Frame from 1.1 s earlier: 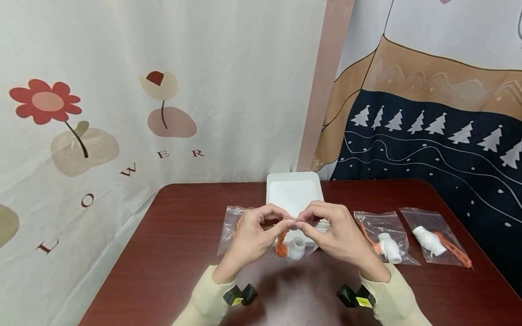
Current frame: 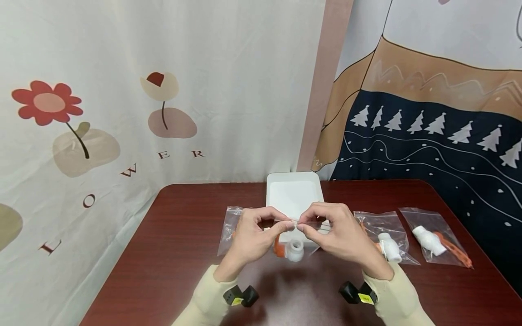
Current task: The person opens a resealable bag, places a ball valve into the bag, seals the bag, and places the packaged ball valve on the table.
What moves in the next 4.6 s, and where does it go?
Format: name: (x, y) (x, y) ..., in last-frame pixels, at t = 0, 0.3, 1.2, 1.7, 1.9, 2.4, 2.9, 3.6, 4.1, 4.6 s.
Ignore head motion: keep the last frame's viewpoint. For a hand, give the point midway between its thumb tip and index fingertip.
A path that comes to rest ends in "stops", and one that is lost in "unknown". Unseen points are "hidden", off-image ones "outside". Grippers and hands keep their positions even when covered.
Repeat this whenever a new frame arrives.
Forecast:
left hand: (287, 226) (285, 231) (283, 232) (279, 229) (279, 229) (276, 227) (273, 224) (284, 231) stops
right hand: (292, 228) (292, 232) (293, 233) (297, 230) (297, 229) (302, 227) (310, 223) (295, 231) stops

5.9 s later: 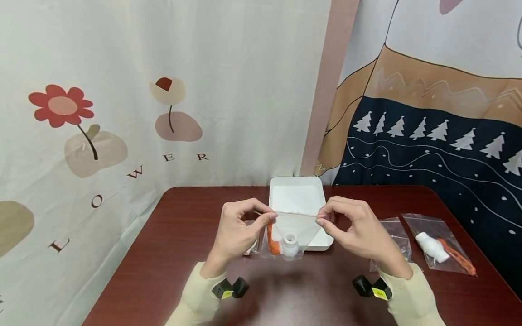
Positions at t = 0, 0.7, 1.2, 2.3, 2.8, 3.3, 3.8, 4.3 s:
clear zip bag with white, orange-handled ball valve: (289, 236) (286, 234) (291, 236) (251, 240) (225, 238) (204, 239) (194, 250) (194, 251)
left hand: (268, 217) (269, 215) (267, 207) (230, 224) (206, 222) (189, 224) (180, 236) (179, 240)
right hand: (311, 223) (297, 224) (298, 215) (256, 210) (231, 211) (212, 218) (205, 229) (207, 229)

